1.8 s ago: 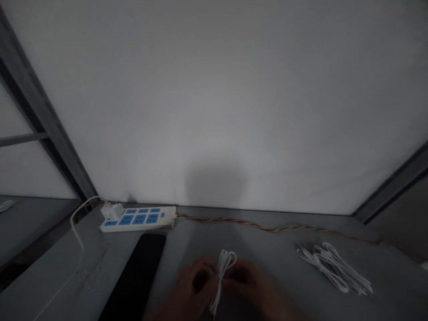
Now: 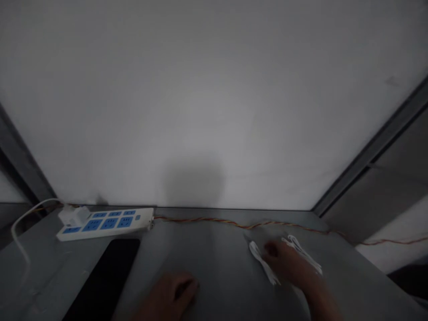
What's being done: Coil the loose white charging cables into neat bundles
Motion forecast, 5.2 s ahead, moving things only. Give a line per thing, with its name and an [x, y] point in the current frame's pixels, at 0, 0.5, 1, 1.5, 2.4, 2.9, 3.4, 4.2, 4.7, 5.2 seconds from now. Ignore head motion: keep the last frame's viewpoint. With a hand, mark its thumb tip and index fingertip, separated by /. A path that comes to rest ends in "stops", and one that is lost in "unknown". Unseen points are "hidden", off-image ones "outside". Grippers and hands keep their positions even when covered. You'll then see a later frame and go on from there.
white charging cable: [306, 255] [299, 237] [293, 221] [188, 275] [188, 274] [191, 276] [183, 272] [180, 261] [174, 255] [174, 253]

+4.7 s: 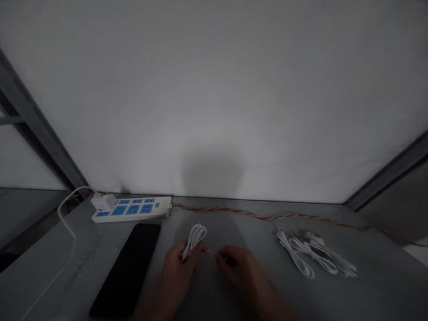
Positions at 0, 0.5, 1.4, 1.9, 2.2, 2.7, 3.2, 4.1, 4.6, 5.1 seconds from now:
white charging cable: [193, 243] [195, 240] [192, 239] [163, 255] stops
white charging cable: [332, 255] [332, 255] [332, 255] [321, 252] [297, 251] [233, 247] [209, 262] [211, 266] [213, 257] [211, 262]
left hand: [201, 241]/[202, 253] [184, 248]/[189, 224] [186, 251]/[193, 233] [197, 260]/[204, 249] [201, 269]/[209, 260] [215, 275]/[220, 252] [215, 263]/[217, 252] [213, 265]/[217, 257] [212, 270]/[219, 263] [207, 258]/[214, 250]
right hand: [218, 255]/[215, 263] [248, 221]/[246, 226] [280, 230]/[280, 221] [315, 242]/[313, 249] unknown

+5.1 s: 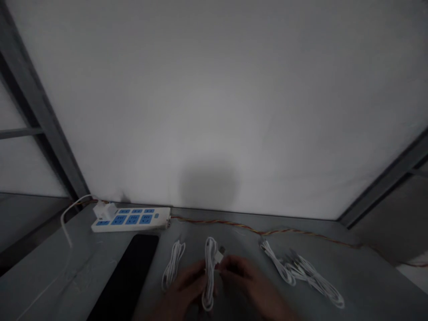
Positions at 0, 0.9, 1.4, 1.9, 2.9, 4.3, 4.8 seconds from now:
white charging cable: [209, 273] [187, 253] [180, 262] stops
white charging cable: [318, 279] [304, 253] [276, 243] [222, 269] [211, 266] [214, 272] [215, 278]
left hand: [205, 271]/[211, 264] [194, 269]/[195, 272] [203, 279]/[210, 272] [217, 286]/[227, 276] [214, 280]/[218, 275] [209, 279]/[210, 279] [202, 287]/[215, 276]
right hand: [223, 269]/[220, 278] [292, 244]/[288, 240] [277, 230]/[274, 219] [229, 257]/[225, 242] [222, 276]/[212, 273] [224, 269]/[226, 281] [248, 234]/[246, 243]

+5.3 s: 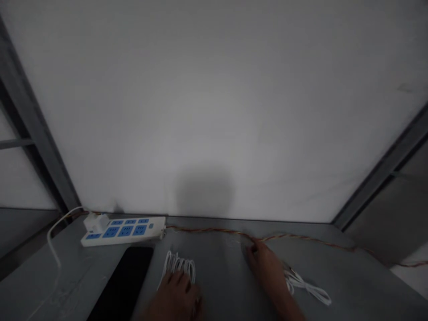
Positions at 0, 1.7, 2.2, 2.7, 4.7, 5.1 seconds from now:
white charging cable: [308, 287] [210, 275] [205, 278] [205, 281] [202, 279] [200, 278]
left hand: [193, 295]/[195, 294] [204, 286]/[205, 271] unknown
right hand: [249, 245]/[245, 240] [216, 273]/[213, 266] [215, 288]/[211, 290] [216, 289]/[210, 288] [214, 292]/[214, 302] [215, 289]/[215, 298]

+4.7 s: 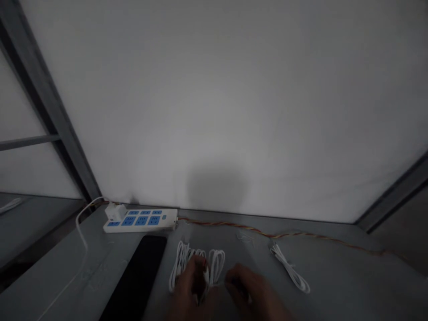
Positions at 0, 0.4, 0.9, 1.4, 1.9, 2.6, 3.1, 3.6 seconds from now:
white charging cable: [290, 268] [290, 268] [290, 268] [290, 268] [290, 268] [275, 255] [198, 282] [194, 291]
white charging cable: [215, 270] [213, 269] [205, 265] [204, 260] [215, 262] [208, 259] stops
left hand: [216, 283]/[210, 270] [213, 282]/[214, 257] [217, 271]/[212, 266] [207, 268]/[205, 248] [210, 288]/[222, 270] [213, 289]/[224, 279] [225, 279]/[225, 268] [211, 264]/[212, 261]
right hand: [226, 283]/[226, 292] [228, 280]/[227, 289] [232, 272]/[232, 278] [246, 255]/[245, 263] [276, 239]/[275, 238] [265, 246]/[264, 250] [226, 287]/[217, 266] [230, 279]/[224, 279]

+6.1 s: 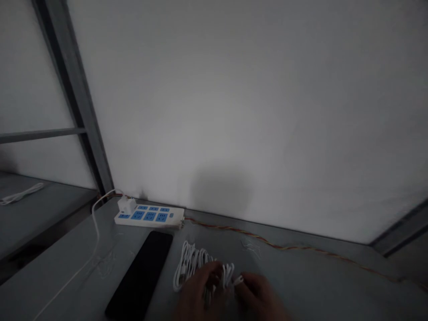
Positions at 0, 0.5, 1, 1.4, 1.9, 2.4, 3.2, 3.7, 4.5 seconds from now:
white charging cable: [225, 278] [224, 288] [225, 289] [223, 288] [225, 288] [222, 284] [243, 303] [248, 293] [246, 288]
left hand: [222, 285]/[219, 265] [228, 282]/[225, 272] [233, 297]/[225, 268] [231, 291]/[230, 285] [234, 295]/[229, 274] [228, 283]/[219, 269] outside/[246, 299] [211, 288]/[218, 278] outside/[245, 292]
right hand: [232, 274]/[232, 298] [231, 281]/[236, 292] [235, 280]/[238, 291] [238, 283]/[244, 293] [239, 289]/[245, 299] [248, 286]/[255, 301] [266, 251]/[267, 254] [249, 285]/[244, 257] [250, 278]/[244, 280]

